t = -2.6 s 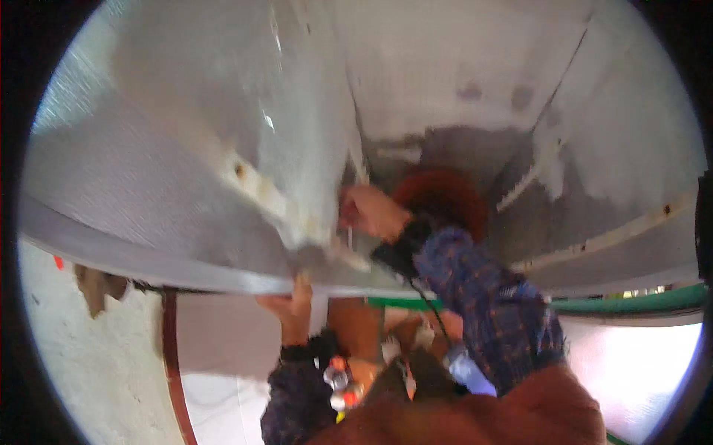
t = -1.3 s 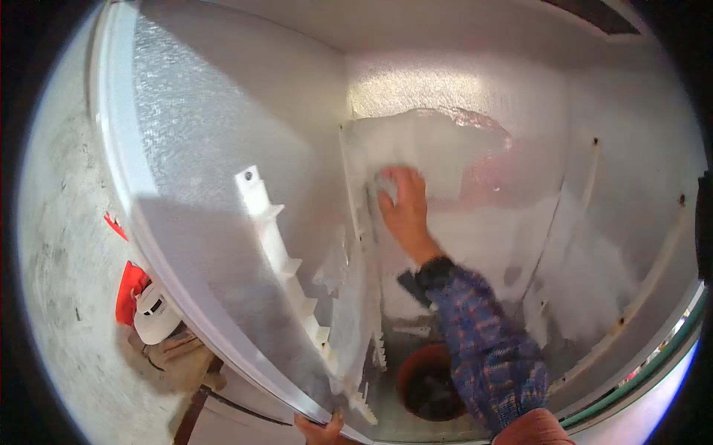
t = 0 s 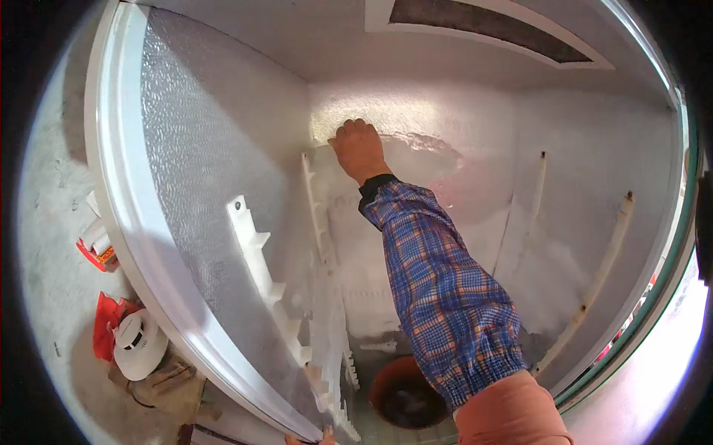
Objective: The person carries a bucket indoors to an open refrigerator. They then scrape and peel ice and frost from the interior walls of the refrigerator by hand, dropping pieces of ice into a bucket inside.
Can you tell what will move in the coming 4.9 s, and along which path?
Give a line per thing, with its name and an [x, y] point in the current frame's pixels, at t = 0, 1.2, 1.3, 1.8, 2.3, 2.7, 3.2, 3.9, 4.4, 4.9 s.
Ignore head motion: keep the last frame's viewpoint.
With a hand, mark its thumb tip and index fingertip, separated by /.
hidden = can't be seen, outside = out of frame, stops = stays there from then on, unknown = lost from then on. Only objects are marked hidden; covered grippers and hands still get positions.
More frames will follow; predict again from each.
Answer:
translucent ice slab: hidden [438, 162] [437, 162] [438, 167] [431, 377] hidden hidden hidden hidden hidden
left hand: [325, 430]/[303, 426] [330, 430]/[291, 427] [330, 429]/[291, 428] [317, 433]/[285, 429] [329, 438]/[290, 434] outside/[272, 441] [327, 433]/[290, 421] [332, 433]/[298, 424] stops
right hand: [333, 140]/[346, 134] [447, 138]/[453, 136] [447, 139]/[454, 136] [445, 161]/[463, 157] [443, 378]/[445, 374] [429, 382]/[431, 380] [418, 207]/[417, 203] [415, 203]/[416, 202] [380, 201]/[395, 188] [388, 208]/[400, 196]

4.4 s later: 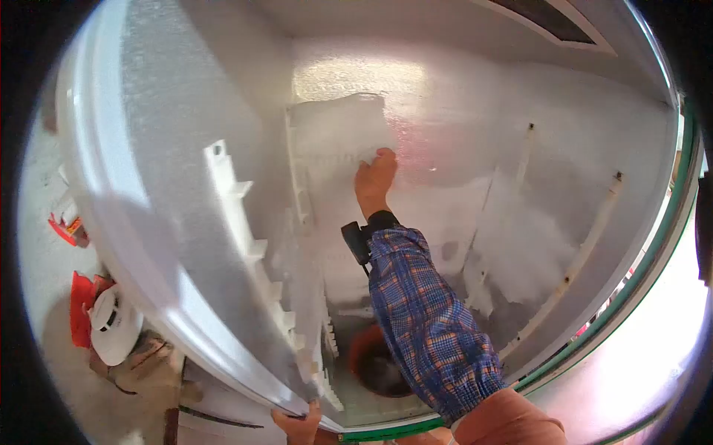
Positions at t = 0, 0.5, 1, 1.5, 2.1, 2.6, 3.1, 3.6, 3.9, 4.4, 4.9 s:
small ice shard: [382, 156] [379, 164] [396, 356] hidden hidden hidden hidden hidden hidden hidden hidden
large triangular ice sheet: hidden hidden hidden hidden [553, 227] [553, 227] [553, 227] [553, 227] [552, 230] [541, 239] [502, 282]
left hand: [312, 400]/[280, 391] [308, 397]/[278, 385] [300, 421]/[281, 419] [541, 242]/[547, 226] [564, 197]/[562, 189] [558, 185]/[550, 184] [557, 187]/[550, 183] [565, 190]/[556, 187] [565, 192]/[555, 189] [544, 205]/[537, 205] [487, 279]/[495, 278]
right hand: [362, 160]/[378, 148] [370, 168]/[382, 157] [404, 344]/[407, 337] [491, 377]/[487, 376] [538, 327]/[531, 315] [551, 261]/[544, 254] [552, 262]/[545, 253] [552, 262]/[546, 251] [553, 261]/[546, 252] [553, 260]/[545, 247] [511, 306]/[510, 293]

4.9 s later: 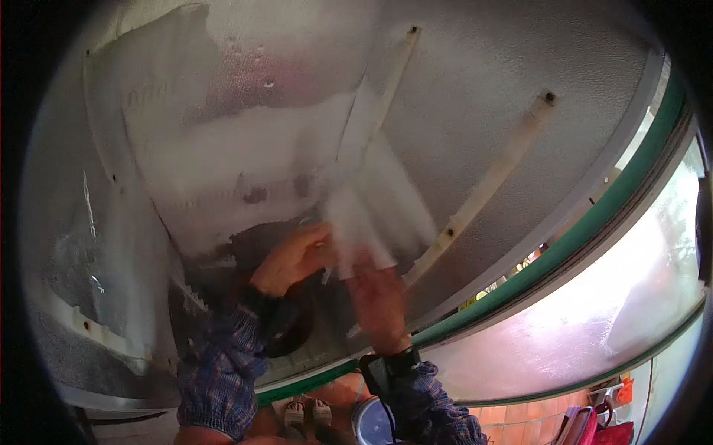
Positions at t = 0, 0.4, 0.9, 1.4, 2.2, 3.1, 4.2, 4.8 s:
large triangular ice sheet: [354, 231] [283, 309] hidden hidden hidden hidden hidden hidden
flat white ice piece: [410, 211] [410, 211] [410, 211] [413, 227] [401, 255] hidden hidden hidden
thin white ice fragment: hidden hidden hidden hidden [393, 174] [393, 174] [393, 176] [381, 193]
left hand: [322, 229]/[338, 227] [274, 309]/[281, 309] [344, 246]/[348, 235] [400, 212]/[422, 204] [379, 241]/[393, 235] [356, 209]/[364, 195] [385, 174]/[401, 168] [371, 183]/[384, 182]
right hand: [361, 268]/[362, 248] [339, 327]/[335, 318] [372, 342]/[370, 334] [381, 333]/[377, 327] [397, 242]/[392, 230] [323, 301]/[316, 296] [379, 228]/[372, 218] [372, 233]/[375, 213]

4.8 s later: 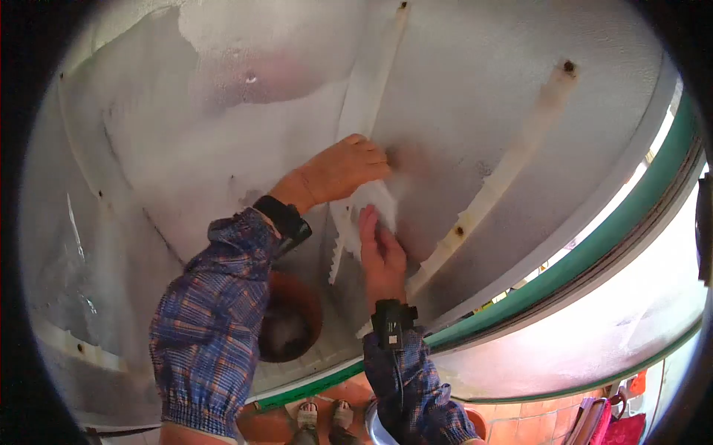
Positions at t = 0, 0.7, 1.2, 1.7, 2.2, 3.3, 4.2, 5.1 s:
thin white ice fragment: [379, 184] [276, 321] hidden hidden hidden hidden hidden hidden
frosty ice chunk: [382, 208] [382, 208] [382, 208] [382, 208] [382, 208] [382, 211] [383, 223] [386, 241]
left hand: [364, 174]/[379, 172] [267, 314]/[269, 313] [366, 193]/[385, 178] [366, 190]/[384, 182] [373, 186]/[386, 179] [374, 186]/[386, 180] [354, 219]/[366, 211] [371, 230]/[379, 226]
right hand: [370, 231]/[373, 207] [381, 237]/[378, 221] [382, 232]/[376, 218] [378, 233]/[379, 217] [375, 231]/[365, 223] [381, 227]/[368, 217] [389, 234]/[384, 218] [369, 251]/[366, 241]

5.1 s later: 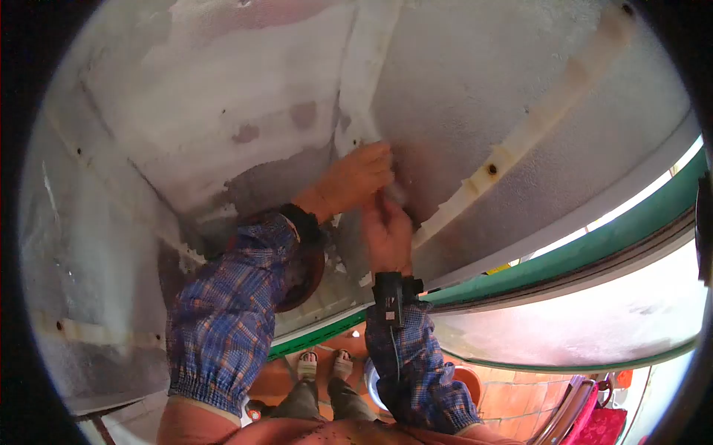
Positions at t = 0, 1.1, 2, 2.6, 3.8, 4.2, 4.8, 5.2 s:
frosty ice chunk: [393, 191] [389, 176] [403, 141] [382, 141] hidden hidden hidden hidden
left hand: [376, 178]/[385, 174] [380, 161]/[392, 146] [390, 126]/[402, 106] [366, 130]/[369, 109] [270, 224]/[273, 217] [344, 160]/[353, 139] [356, 157]/[353, 141] [354, 156]/[341, 141]
right hand: [372, 202]/[370, 190] [381, 184]/[373, 174] [386, 153]/[385, 153] [358, 155]/[365, 154] [300, 246]/[297, 242] [352, 207]/[349, 195] [355, 185]/[349, 180] [360, 183]/[351, 173]

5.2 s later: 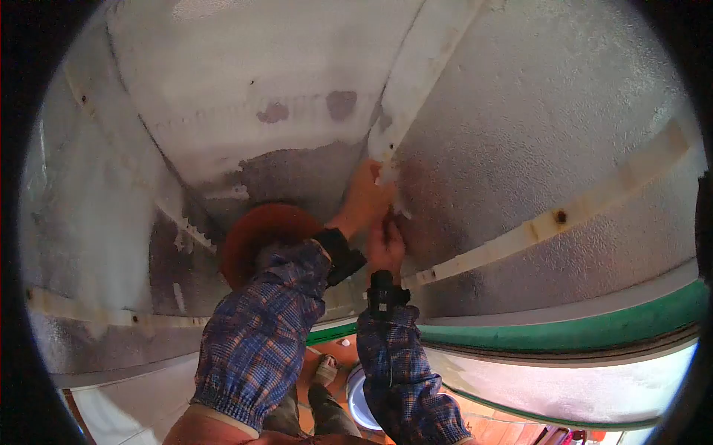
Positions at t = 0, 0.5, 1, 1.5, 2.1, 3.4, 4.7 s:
left hand: [391, 181]/[380, 162] [385, 200]/[380, 188] [390, 180]/[380, 177] [381, 187]/[377, 175] [392, 208]/[395, 193] [403, 199]/[390, 175] [400, 191]/[386, 177]

